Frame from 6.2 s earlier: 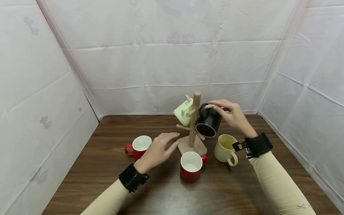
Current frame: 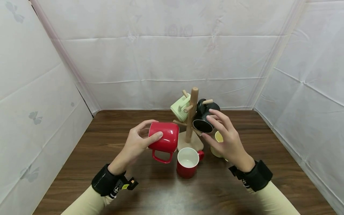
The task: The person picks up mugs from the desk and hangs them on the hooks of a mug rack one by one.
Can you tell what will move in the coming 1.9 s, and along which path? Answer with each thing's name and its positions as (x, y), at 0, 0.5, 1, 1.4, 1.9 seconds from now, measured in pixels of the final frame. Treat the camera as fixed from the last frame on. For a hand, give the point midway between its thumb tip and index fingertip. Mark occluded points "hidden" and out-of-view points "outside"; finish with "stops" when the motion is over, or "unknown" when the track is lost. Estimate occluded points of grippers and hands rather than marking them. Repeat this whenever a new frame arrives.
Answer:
rounded red mug with patterned base: (163, 138) (172, 142) (175, 144) (175, 144) (180, 140)
left hand: (154, 129) (163, 130) (166, 132) (167, 132) (165, 129)
right hand: (201, 127) (184, 143) (179, 148) (178, 149) (183, 145)

